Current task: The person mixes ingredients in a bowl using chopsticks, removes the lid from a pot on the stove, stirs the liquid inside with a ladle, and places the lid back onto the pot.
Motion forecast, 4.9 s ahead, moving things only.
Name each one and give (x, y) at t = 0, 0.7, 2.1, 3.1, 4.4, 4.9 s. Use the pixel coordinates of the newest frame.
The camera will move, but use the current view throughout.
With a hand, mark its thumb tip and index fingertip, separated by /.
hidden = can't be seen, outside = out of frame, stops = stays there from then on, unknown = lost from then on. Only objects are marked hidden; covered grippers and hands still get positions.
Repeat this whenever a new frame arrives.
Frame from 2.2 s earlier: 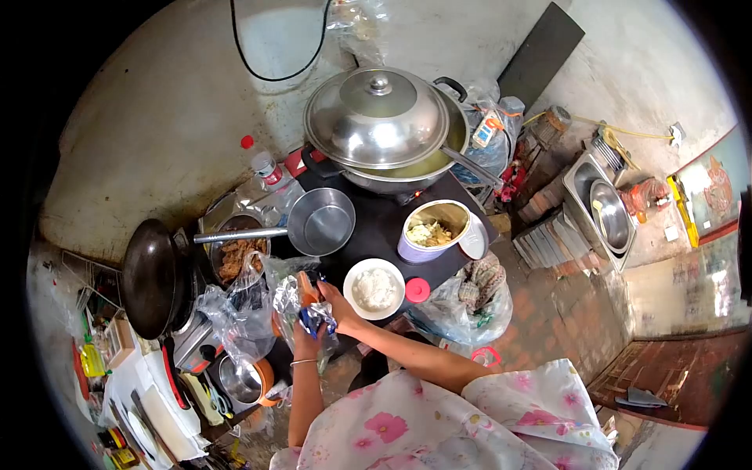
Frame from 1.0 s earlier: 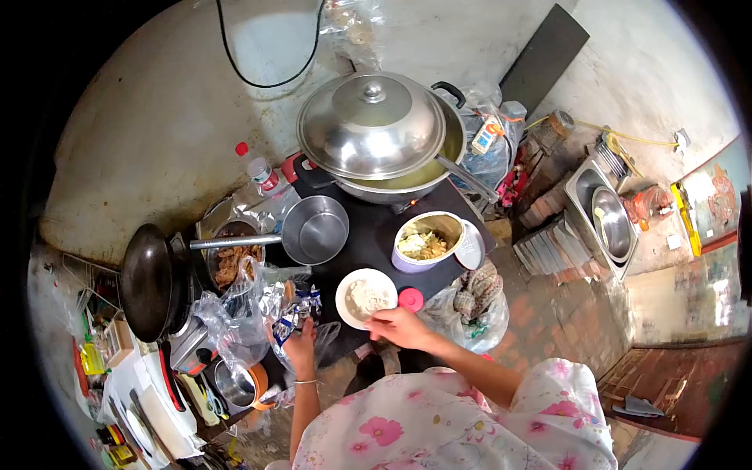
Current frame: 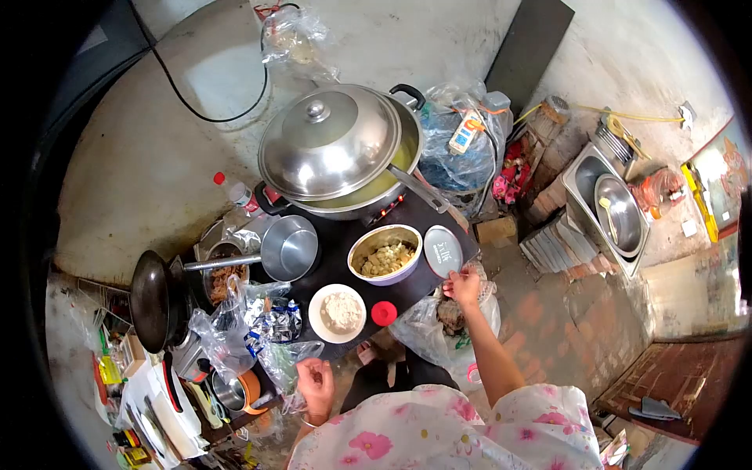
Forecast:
lavender oval tin: (385, 255) (385, 255) (386, 255) (582, 433) outside outside
red oval tin lid with silver underside: (443, 251) (443, 251) (444, 254) outside outside outside
left hand: (324, 365)/(318, 365) (408, 401)/(404, 395) (383, 286)/(360, 243) (575, 457)/(599, 435) outside outside
right hand: (450, 270)/(457, 271) (472, 364)/(470, 365) (443, 295)/(448, 276) outside outside outside

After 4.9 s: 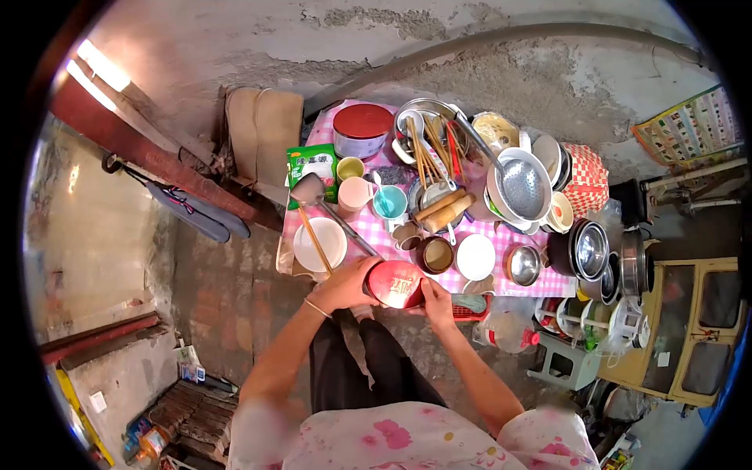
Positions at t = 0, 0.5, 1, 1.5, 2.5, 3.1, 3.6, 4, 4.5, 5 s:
lavender oval tin: (392, 289) (391, 265) (393, 265) (392, 266) (388, 261) (388, 261) hidden hidden hidden hidden
red oval tin lid with silver underside: (395, 283) (391, 255) (392, 255) (392, 255) (390, 258) (390, 258) hidden hidden hidden hidden
pair of wooden chopsticks: hidden hidden hidden hidden (415, 179) outside outside outside outside outside
left hand: (379, 302)/(382, 260) (375, 278)/(374, 230) (372, 253)/(371, 234) (372, 254)/(370, 235) (313, 309)/(314, 298) outside outside outside outside outside
right hand: (425, 279)/(417, 280) (414, 256)/(415, 251) (413, 255)/(415, 255) (411, 252)/(420, 257) (427, 231)/(420, 250) outside outside outside outside outside

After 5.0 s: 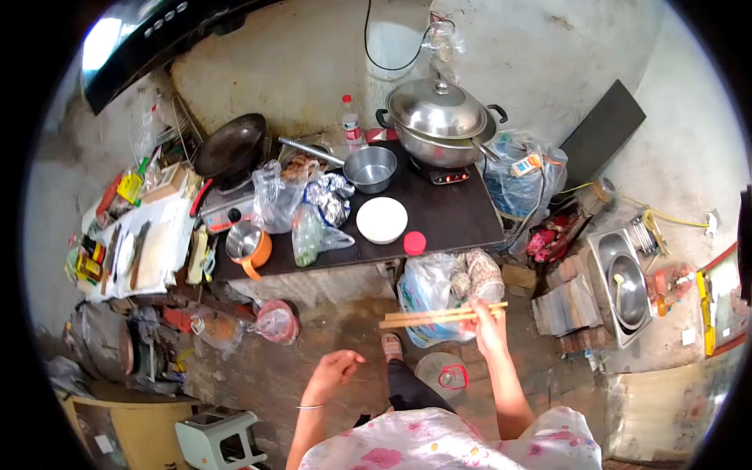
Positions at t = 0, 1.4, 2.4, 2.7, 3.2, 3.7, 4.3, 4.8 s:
pair of wooden chopsticks: (442, 315) (414, 209) (411, 197) (401, 199) (399, 193) (405, 206) (410, 197) (408, 199)
left hand: (352, 354)/(361, 363) (298, 299)/(300, 307) (277, 326)/(278, 325) (277, 319)/(280, 321) (289, 314)/(291, 316) (287, 319)/(290, 321) (287, 326)/(288, 327) (311, 277)/(316, 284)
right hand: (474, 301)/(465, 307) (420, 201)/(418, 205) (418, 191)/(415, 196) (405, 193)/(403, 197) (408, 189)/(406, 194) (409, 199)/(407, 204) (413, 191)/(412, 194) (412, 190)/(409, 198)

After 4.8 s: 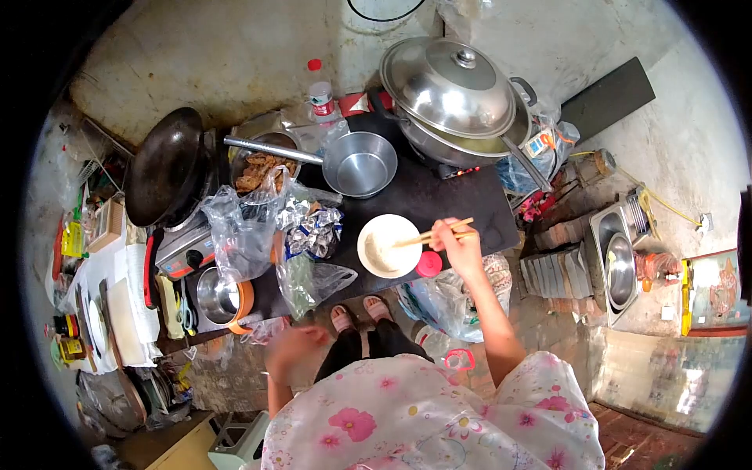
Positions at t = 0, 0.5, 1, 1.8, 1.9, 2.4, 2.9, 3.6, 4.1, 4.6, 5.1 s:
pair of wooden chopsticks: (432, 235) (427, 245) (422, 239) (431, 273) (426, 275) (432, 275) (428, 271) (425, 277) (428, 276) (428, 271) (427, 261)
left hand: (319, 333)/(325, 334) (370, 265)/(364, 250) stops
right hand: (438, 224)/(433, 233) (433, 236)/(429, 238) (428, 233)/(423, 239) (430, 272)/(429, 272) (430, 271)/(429, 273) (426, 273)/(425, 273) (428, 267)/(426, 267) (425, 276)/(426, 275) (425, 279)/(425, 278) (426, 274)/(427, 273) (426, 258)/(425, 257)

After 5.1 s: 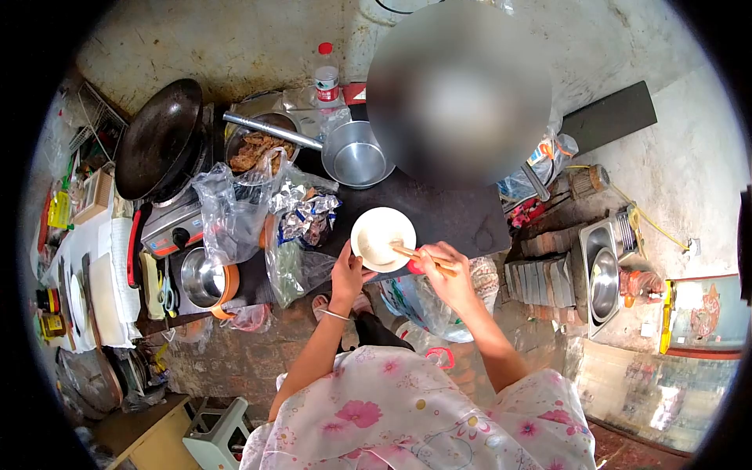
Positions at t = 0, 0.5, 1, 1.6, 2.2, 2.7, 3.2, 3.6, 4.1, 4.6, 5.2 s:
pair of wooden chopsticks: (424, 258) (419, 257) (433, 259) (429, 260) (433, 259) (400, 281) (426, 261) (401, 283) (417, 253) (404, 282) (400, 233)
right hand: (424, 255)/(422, 254) (428, 254)/(425, 251) (434, 252)/(431, 254) (426, 256)/(422, 257) (432, 254)/(431, 255) (400, 278)/(399, 277) (425, 261)/(423, 255) (402, 283)/(403, 280) (417, 255)/(416, 249) (402, 285)/(400, 275) (397, 237)/(397, 235)

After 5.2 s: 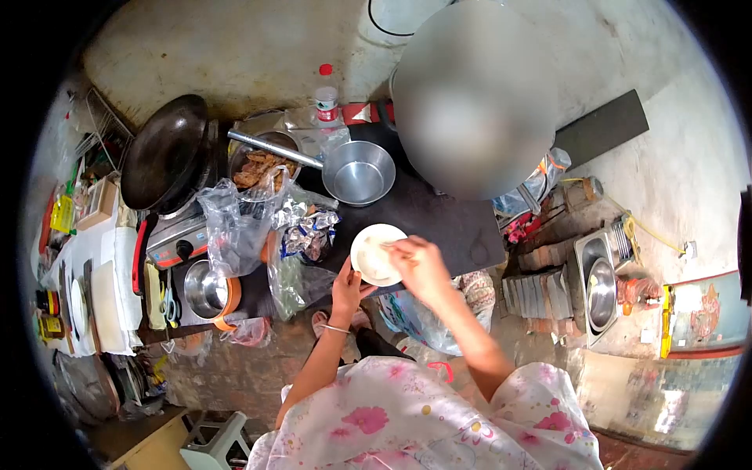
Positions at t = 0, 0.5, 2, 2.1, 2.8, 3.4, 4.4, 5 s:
pair of wooden chopsticks: (397, 248) (383, 205) (396, 203) (398, 214) (422, 250) (431, 257) (419, 250) (417, 240)
right hand: (394, 251)/(394, 249) (377, 195)/(384, 203) (385, 194)/(395, 204) (381, 205)/(392, 214) (422, 236)/(422, 244) (429, 251)/(426, 252) (424, 248)/(421, 247) (422, 233)/(417, 236)

